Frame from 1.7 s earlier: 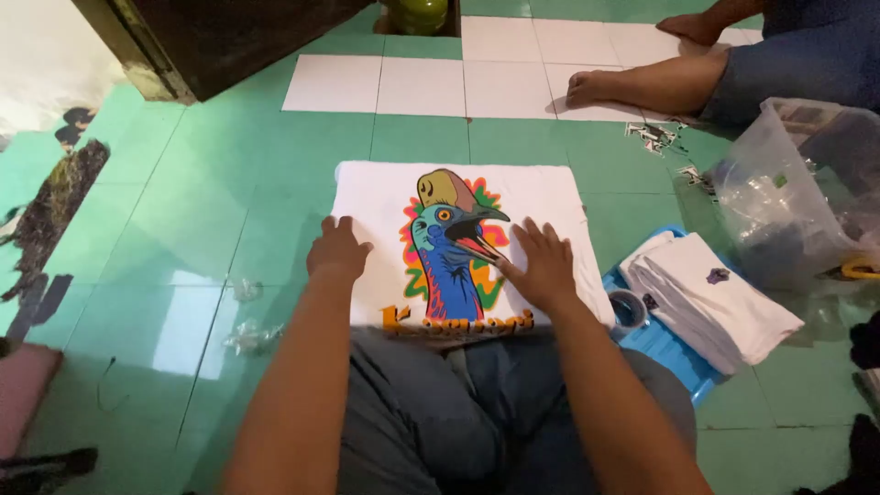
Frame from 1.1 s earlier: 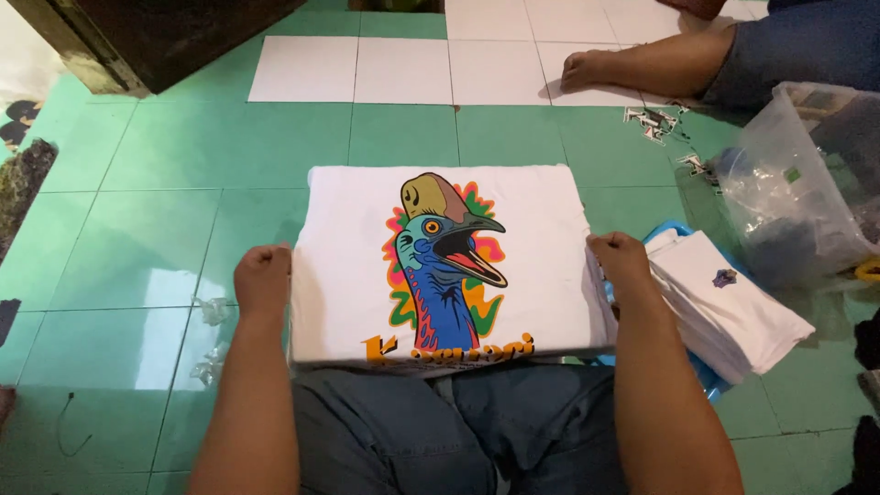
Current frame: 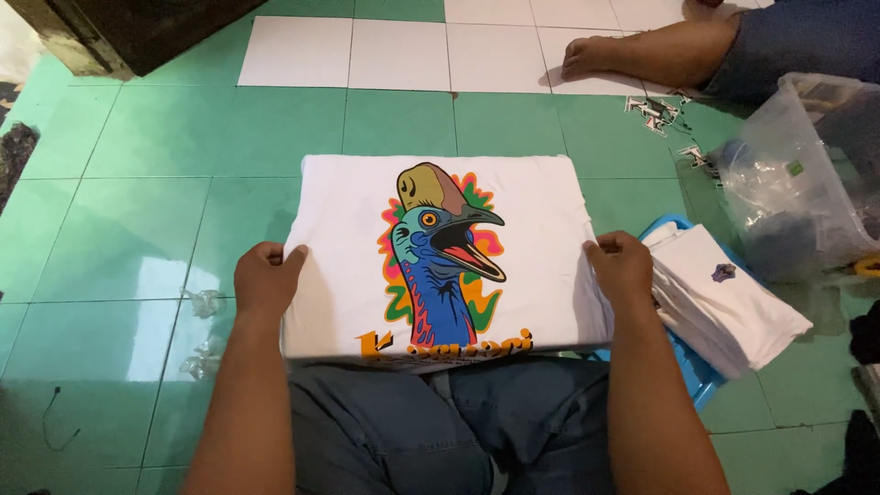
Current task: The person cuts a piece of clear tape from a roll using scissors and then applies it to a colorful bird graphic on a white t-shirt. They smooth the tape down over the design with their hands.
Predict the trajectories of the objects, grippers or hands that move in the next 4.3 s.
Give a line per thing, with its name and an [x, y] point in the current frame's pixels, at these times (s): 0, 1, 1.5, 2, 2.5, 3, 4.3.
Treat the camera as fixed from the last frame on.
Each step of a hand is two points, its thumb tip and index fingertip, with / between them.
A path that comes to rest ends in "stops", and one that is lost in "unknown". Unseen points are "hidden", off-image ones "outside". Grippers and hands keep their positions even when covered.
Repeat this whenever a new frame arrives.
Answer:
roll of clear tape: hidden hidden [626, 318] [597, 276] [555, 217] [445, 249] [441, 246]
left hand: [301, 251]/[290, 257] [289, 247]/[282, 256] [409, 268]/[385, 224] [462, 352]/[459, 292] [489, 299]/[477, 255] [451, 277]/[440, 262] [450, 274]/[439, 283]
right hand: [591, 243]/[597, 243] [590, 249]/[598, 251] [626, 294]/[629, 296] [614, 314]/[618, 315] [567, 235]/[560, 235] [471, 269]/[464, 285] [476, 267]/[472, 270]

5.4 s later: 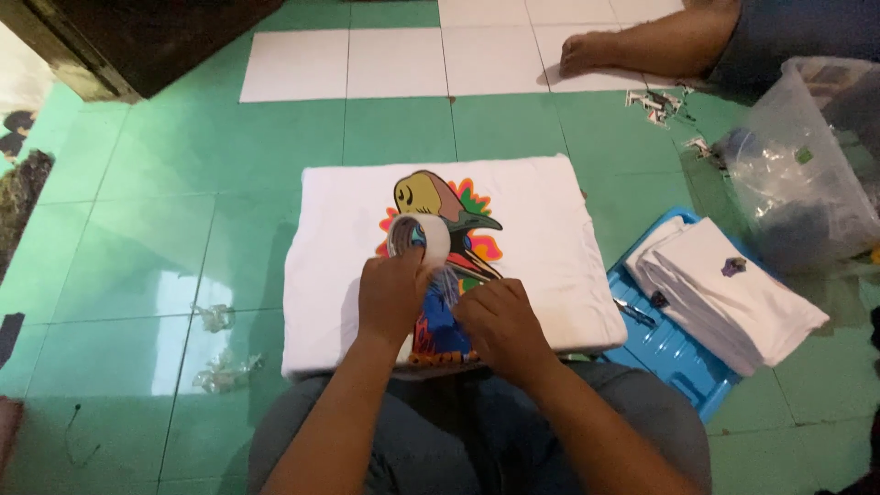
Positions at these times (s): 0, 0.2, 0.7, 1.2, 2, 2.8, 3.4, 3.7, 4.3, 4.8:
roll of clear tape: [418, 241] [413, 248] [392, 234] [394, 234] [382, 226] [390, 227] [442, 256] [424, 242] [419, 240] [424, 246]
small dark blue scissors: [634, 313] [634, 313] [634, 313] [634, 313] hidden [612, 242] [510, 253] [498, 263] [488, 273] [476, 278]
left hand: [430, 265]/[421, 251] [428, 279]/[415, 278] [407, 258]/[400, 252] [411, 262]/[403, 262] [404, 255]/[398, 239] [404, 260]/[404, 247] [447, 282]/[451, 287] [431, 274]/[434, 275] [437, 274]/[432, 249] [418, 279]/[428, 252]
right hand: [454, 316]/[456, 312] [474, 304]/[472, 297] [452, 334]/[450, 330] [523, 295]/[505, 279] [630, 315]/[631, 321] [628, 240]/[609, 238] [524, 243]/[499, 244] [508, 255]/[478, 267] [457, 281]/[460, 274] [448, 288]/[452, 288]

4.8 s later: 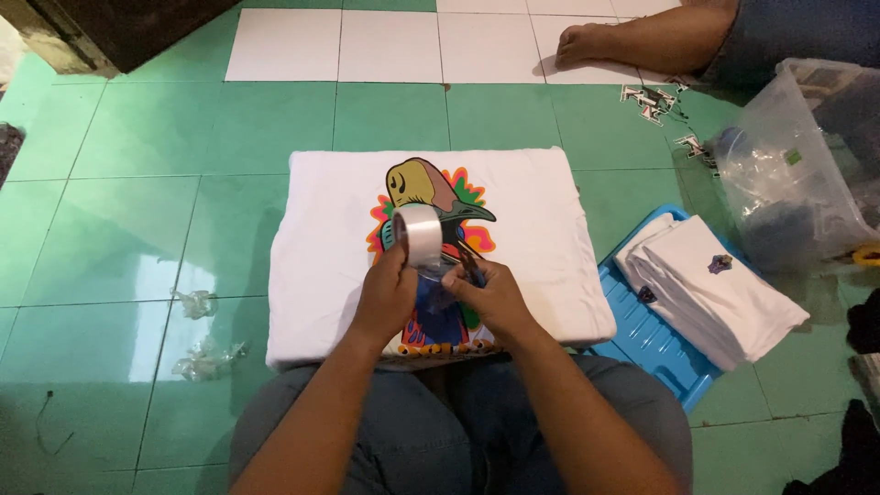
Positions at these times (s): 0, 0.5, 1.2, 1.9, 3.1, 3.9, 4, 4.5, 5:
roll of clear tape: [418, 235] [412, 237] [385, 147] [393, 148] [398, 166] [429, 180] [430, 181] [430, 182] [423, 179]
small dark blue scissors: [470, 268] [460, 288] [486, 216] [484, 221] [479, 229] [481, 238] [481, 238] [480, 233] [475, 231]
left hand: [411, 268]/[422, 241] [424, 249]/[424, 254] [403, 198]/[394, 180] [408, 194]/[404, 181] [407, 220]/[401, 199] [435, 231]/[431, 211] stops
right hand: [442, 278]/[446, 278] [430, 294]/[441, 306] [496, 217]/[478, 212] [504, 233]/[490, 215] [473, 237]/[471, 218] [467, 243]/[465, 222] [465, 241]/[463, 222] [461, 244]/[460, 221] [455, 244]/[452, 222]

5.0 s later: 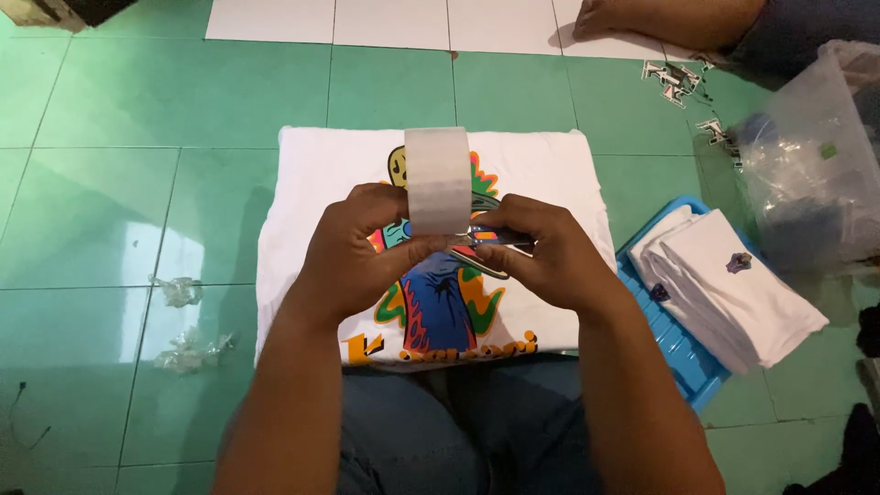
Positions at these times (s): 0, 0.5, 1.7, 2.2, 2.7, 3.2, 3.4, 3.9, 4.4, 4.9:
roll of clear tape: [439, 180] [433, 178] [436, 181] [443, 184] [432, 178] [430, 177] [429, 177] [425, 175] [423, 174] [418, 171]
small dark blue scissors: [495, 239] [488, 242] [490, 245] [479, 250] [486, 246] [485, 245] [485, 245] [486, 246] [494, 242] [499, 242]
left hand: [450, 239]/[446, 213] [440, 241]/[434, 216] [446, 241]/[437, 216] [452, 247]/[444, 218] [448, 242]/[441, 215] [445, 241]/[436, 215] [447, 240]/[438, 213] [443, 240]/[434, 213] [436, 237]/[429, 214] [434, 234]/[423, 209]
right hand: [471, 253]/[468, 226] [467, 251]/[457, 232] [464, 255]/[457, 231] [449, 259]/[445, 244] [460, 255]/[452, 235] [460, 256]/[452, 237] [458, 254]/[448, 235] [460, 258]/[454, 239] [468, 253]/[463, 230] [480, 255]/[472, 233]

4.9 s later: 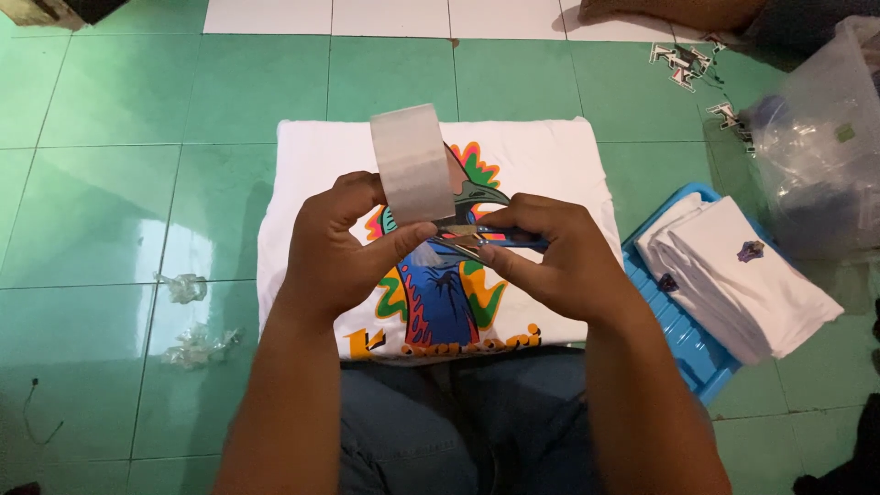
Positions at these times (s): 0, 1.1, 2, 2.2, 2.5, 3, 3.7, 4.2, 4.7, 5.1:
roll of clear tape: [413, 164] [428, 168] [370, 144] [369, 145] [360, 144] [365, 149] [394, 161] [400, 167] [429, 178] [453, 189]
small dark blue scissors: [498, 235] [472, 248] [496, 219] [495, 225] [497, 221] [490, 227] hidden hidden [638, 295] [638, 295]
left hand: [431, 229]/[419, 203] [447, 230]/[435, 205] [405, 195]/[390, 177] [404, 195]/[386, 175] [402, 192]/[375, 164] [407, 198]/[380, 168] [428, 212]/[407, 182] [432, 215]/[414, 184] [460, 224]/[443, 192] [476, 234]/[463, 204]
right hand: [479, 249]/[470, 227] [445, 250]/[447, 226] [477, 223]/[466, 211] [481, 220]/[464, 215] [492, 215]/[470, 223] [479, 225]/[478, 220] [654, 260]/[650, 263] [649, 249]/[647, 254] [501, 237]/[505, 216] [479, 229]/[479, 233]

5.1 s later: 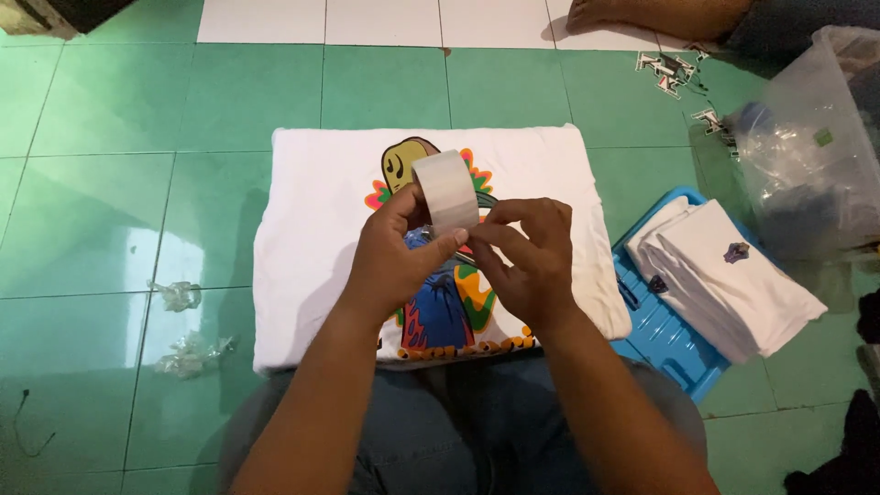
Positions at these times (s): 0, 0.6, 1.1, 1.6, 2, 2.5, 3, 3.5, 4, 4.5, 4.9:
roll of clear tape: [445, 193] [438, 222] [439, 227] [438, 226] [440, 232] [443, 242] [446, 248] [446, 253] stops
left hand: [469, 236]/[456, 206] [439, 210]/[442, 209] [444, 217]/[424, 215] [437, 259]/[439, 248] [435, 253]/[436, 255] [435, 270]/[435, 274] [440, 284]/[419, 270] [464, 292]/[462, 295] [434, 287]/[446, 299] [438, 293]/[452, 310] [435, 295]/[442, 300]
right hand: [471, 231]/[471, 235] [452, 247]/[452, 257] [455, 259]/[452, 256] [456, 253]/[456, 257] [460, 254]/[459, 251] [462, 263]/[474, 256] [460, 277]/[470, 269] [454, 288]/[468, 279] [450, 292]/[464, 283] [468, 280]/[485, 269] [454, 279]/[456, 284]

